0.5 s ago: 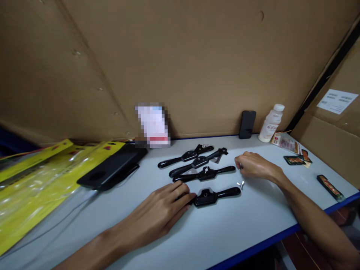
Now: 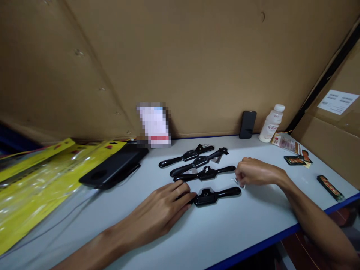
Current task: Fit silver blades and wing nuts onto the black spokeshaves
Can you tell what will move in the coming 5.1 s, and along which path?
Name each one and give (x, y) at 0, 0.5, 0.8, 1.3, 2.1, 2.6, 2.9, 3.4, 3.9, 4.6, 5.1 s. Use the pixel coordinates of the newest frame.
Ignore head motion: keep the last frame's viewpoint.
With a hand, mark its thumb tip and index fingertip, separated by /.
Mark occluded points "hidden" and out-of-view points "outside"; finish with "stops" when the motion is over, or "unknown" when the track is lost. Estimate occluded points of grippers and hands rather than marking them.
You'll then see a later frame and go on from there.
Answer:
silver wing nut screw: (238, 183) (229, 171) (230, 156) (204, 186) (202, 192) (204, 192) (205, 192) (205, 189) (205, 190) stops
right hand: (247, 185)/(246, 189) (226, 167)/(231, 169) (225, 147)/(226, 157) (203, 187)/(202, 190) (204, 190)/(205, 195) (202, 192)/(203, 197) (206, 189)/(205, 193) (206, 186)/(210, 193) (207, 188)/(202, 192) (202, 190)/(209, 201) (200, 190)/(212, 202)

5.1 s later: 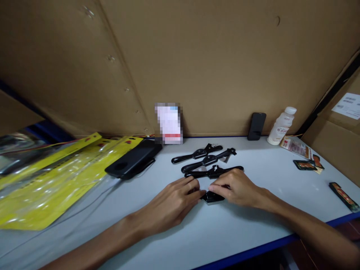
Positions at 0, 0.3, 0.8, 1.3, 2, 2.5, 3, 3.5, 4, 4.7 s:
left hand: (198, 196)/(206, 197) (198, 197)/(206, 197) (199, 199)/(208, 195) (198, 199)/(205, 198) (199, 199)/(207, 195) (199, 198)/(208, 195) (197, 198)/(207, 195) (198, 200)/(199, 205) (190, 201)/(195, 210) (196, 201)/(196, 209)
right hand: (210, 187)/(220, 200) (211, 185)/(220, 197) (213, 183)/(224, 195) (211, 188)/(225, 201) (213, 181)/(218, 193) (211, 183)/(220, 197) (213, 183)/(223, 196) (228, 197)/(223, 198) (227, 199)/(222, 199) (229, 195)/(220, 201)

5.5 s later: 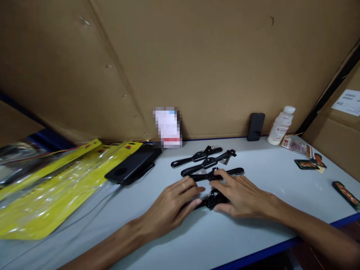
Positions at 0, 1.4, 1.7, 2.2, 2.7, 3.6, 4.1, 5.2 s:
black spokeshave: (214, 200) (213, 194) (214, 176) (217, 174) stops
black spokeshave: (214, 175) (210, 177) (212, 163) (217, 159) stops
black spokeshave: (209, 163) (197, 165) (194, 162) (215, 214) (216, 214) (213, 203) stops
black blade clamp cap: (214, 198) hidden hidden (218, 173) stops
silver wing nut screw: (213, 194) hidden hidden (217, 170) stops
silver slotted blade: (201, 172) (201, 172) (201, 172) (201, 172) (188, 184) (213, 194) (212, 198) (209, 190)
left hand: (199, 198)/(206, 193) (188, 171)/(181, 179) (184, 171)/(174, 185) (206, 215)/(194, 221) (206, 223)/(197, 220) (204, 211)/(190, 207) (204, 210)/(189, 209) (201, 211)/(189, 208)
right hand: (215, 209)/(210, 188) (210, 206)/(202, 180) (209, 185)/(205, 164) (229, 157)/(225, 159) (195, 187)/(189, 181) (210, 190)/(215, 188) (207, 194)/(209, 198) (210, 189)/(212, 180)

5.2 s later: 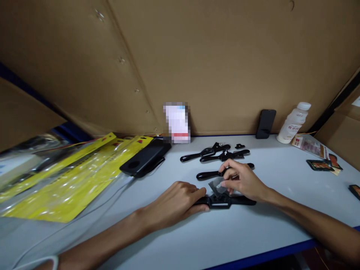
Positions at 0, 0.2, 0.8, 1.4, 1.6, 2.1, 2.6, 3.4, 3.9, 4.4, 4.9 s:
silver wing nut screw: (239, 164) (239, 164) (239, 164) (239, 164) (239, 164) (239, 164) (240, 163) (235, 164) (221, 194) (220, 194) (217, 192)
silver slotted blade: (218, 187) (219, 194) (219, 197) stops
right hand: (220, 185)/(221, 176) (219, 187)/(217, 186) (217, 191)/(212, 195) (219, 192)/(213, 197) (219, 193)/(214, 198) (219, 191)/(213, 197) (243, 160)/(244, 163) (236, 168)/(237, 169) (224, 192)/(223, 196) (225, 190)/(227, 202) (218, 192)/(215, 197)

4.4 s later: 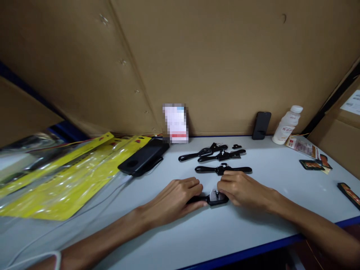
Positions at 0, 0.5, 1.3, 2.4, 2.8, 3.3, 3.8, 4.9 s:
black blade clamp cap: (237, 146) (237, 146) (237, 146) (237, 146) (238, 147) (222, 184) (217, 197) (217, 197)
silver wing nut screw: (217, 192) (214, 190) (214, 193) (249, 160) (249, 160) (249, 160) (249, 160) (241, 162)
right hand: (222, 188)/(223, 200) (215, 190)/(212, 195) (214, 195)/(214, 201) (239, 150)/(235, 142) (238, 149)/(236, 145) (223, 185)/(227, 186) (224, 177)/(224, 180) (243, 164)/(240, 165)

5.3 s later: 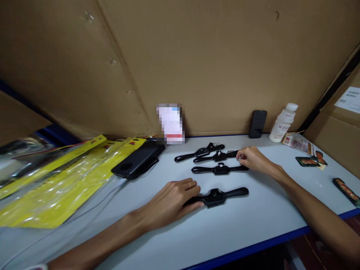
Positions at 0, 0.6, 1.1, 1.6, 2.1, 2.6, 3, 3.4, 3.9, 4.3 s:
silver wing nut screw: (239, 159) (239, 156) (213, 190) stops
right hand: (243, 160)/(236, 162) (241, 157)/(238, 160) (213, 188)/(212, 192) (211, 191)/(212, 197) (211, 193)/(213, 194) (212, 185)/(216, 193) (212, 191)/(210, 195) (211, 191)/(212, 193) (211, 189)/(217, 193) (215, 189)/(214, 194)

